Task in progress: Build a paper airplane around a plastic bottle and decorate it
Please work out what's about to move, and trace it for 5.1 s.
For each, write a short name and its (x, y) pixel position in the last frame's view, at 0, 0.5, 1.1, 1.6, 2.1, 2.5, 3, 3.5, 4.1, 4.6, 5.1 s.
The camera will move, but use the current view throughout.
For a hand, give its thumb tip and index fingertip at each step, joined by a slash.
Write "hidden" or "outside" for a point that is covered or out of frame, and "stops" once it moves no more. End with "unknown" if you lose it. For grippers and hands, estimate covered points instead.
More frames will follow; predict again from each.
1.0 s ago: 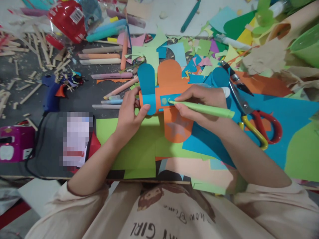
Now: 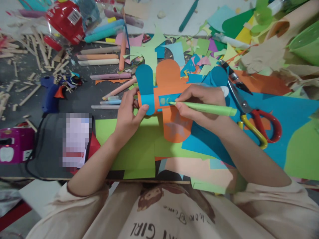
light green marker: (204, 108) (202, 108) (203, 107) (206, 106) (202, 106) (207, 105) (201, 106) (222, 96) (216, 102) (204, 108) (213, 106)
right hand: (174, 107)/(182, 114) (173, 106)/(179, 113) (174, 106)/(179, 112) (173, 105)/(181, 111) (175, 103)/(177, 109) (176, 104)/(184, 112) (173, 105)/(176, 110) (187, 89)/(188, 99) (181, 102)/(186, 105) (177, 107)/(177, 107) (181, 103)/(184, 105)

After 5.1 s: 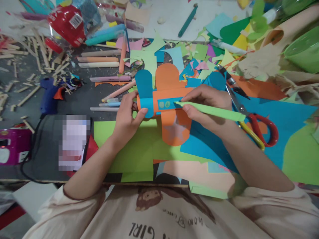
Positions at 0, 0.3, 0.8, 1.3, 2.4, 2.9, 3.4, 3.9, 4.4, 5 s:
right hand: (180, 107)/(182, 108) (178, 106)/(181, 108) (178, 110)/(181, 115) (184, 103)/(188, 109) (183, 108)/(190, 117) (178, 106)/(182, 112) (184, 102)/(189, 109) (181, 106)/(186, 114) (178, 108)/(185, 114) (183, 104)/(187, 111)

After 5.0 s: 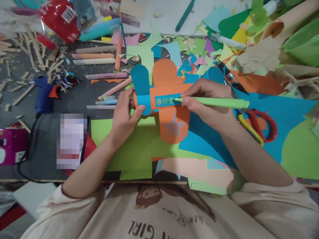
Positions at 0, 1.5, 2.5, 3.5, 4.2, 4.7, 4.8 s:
light green marker: (212, 102) (210, 104) (217, 100) (212, 106) (208, 108) (213, 105) (211, 105)
left hand: (144, 106)/(140, 90) (145, 106)/(140, 90) (144, 105)/(139, 90) (139, 103)/(137, 93) stops
right hand: (180, 100)/(184, 107) (176, 103)/(183, 109) (187, 93)/(187, 100) (178, 104)/(182, 109) (176, 107)/(181, 113) (179, 103)/(186, 108) (178, 104)/(183, 109)

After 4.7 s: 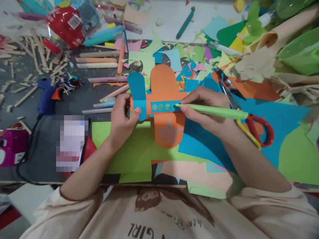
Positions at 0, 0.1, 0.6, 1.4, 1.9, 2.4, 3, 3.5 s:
right hand: (180, 107)/(186, 113) (178, 108)/(183, 114) (181, 111)/(191, 118) (177, 110)/(183, 117) (177, 109)/(184, 116) (177, 108)/(186, 114) (178, 110)/(187, 116) (177, 111)/(187, 117)

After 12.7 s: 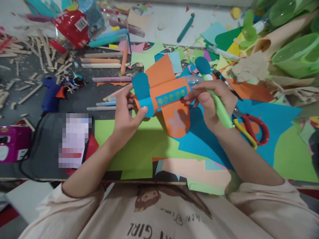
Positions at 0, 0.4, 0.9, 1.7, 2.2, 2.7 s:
orange and blue paper bottle airplane: (170, 96) (179, 105) (178, 104) stops
light green marker: (218, 105) (233, 105) (186, 113) (182, 114) (187, 113) (192, 111)
left hand: (147, 110)/(136, 87) (157, 116)/(152, 100) (159, 119)/(154, 103) stops
right hand: (202, 94)/(193, 91) (204, 93)/(207, 97) (164, 113)/(167, 116) (162, 116)/(165, 120) (166, 112)/(171, 119) (170, 108)/(179, 119)

